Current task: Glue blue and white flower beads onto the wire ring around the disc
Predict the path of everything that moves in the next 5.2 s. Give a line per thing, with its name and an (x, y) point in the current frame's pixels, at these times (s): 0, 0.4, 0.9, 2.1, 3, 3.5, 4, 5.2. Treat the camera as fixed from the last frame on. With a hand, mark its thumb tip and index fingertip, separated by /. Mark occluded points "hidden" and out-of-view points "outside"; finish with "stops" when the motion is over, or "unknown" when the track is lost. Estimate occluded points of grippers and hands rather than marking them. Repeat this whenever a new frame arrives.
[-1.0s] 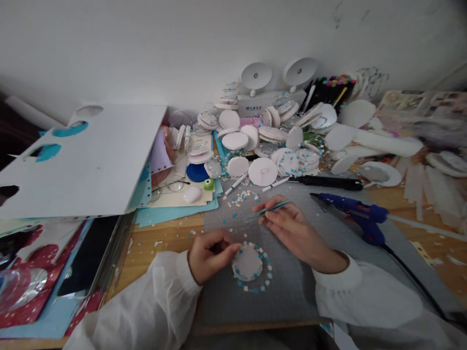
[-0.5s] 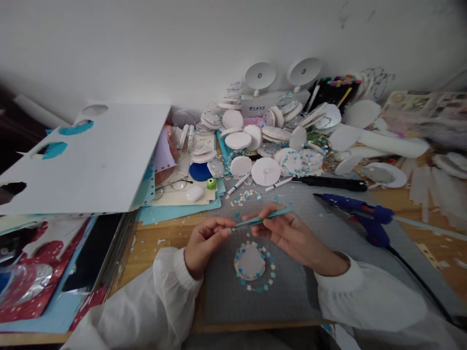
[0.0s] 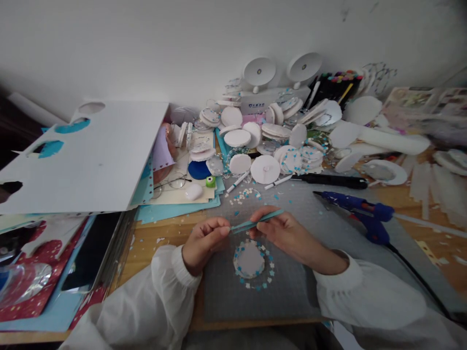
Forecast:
teal tweezers: (257, 221) (255, 224) (260, 221) (276, 212) (274, 205) (273, 207) (274, 208) (253, 223)
white disc with flower-beaded wire ring: (252, 262) (252, 262) (252, 262) (240, 244) (244, 269) (243, 279) stops
left hand: (230, 227)/(227, 235) (228, 229)/(227, 244) (226, 229)/(227, 238) (238, 237)/(238, 235) (245, 270)/(258, 253) (247, 259)/(248, 251) (240, 241)/(244, 239) (223, 224)/(217, 234)
right hand: (259, 225)/(254, 221) (257, 228)/(253, 222) (265, 222)/(262, 216) (281, 191)/(277, 197) (276, 204)/(276, 200) (274, 209)/(274, 205) (274, 211)/(273, 206) (257, 229)/(254, 224)

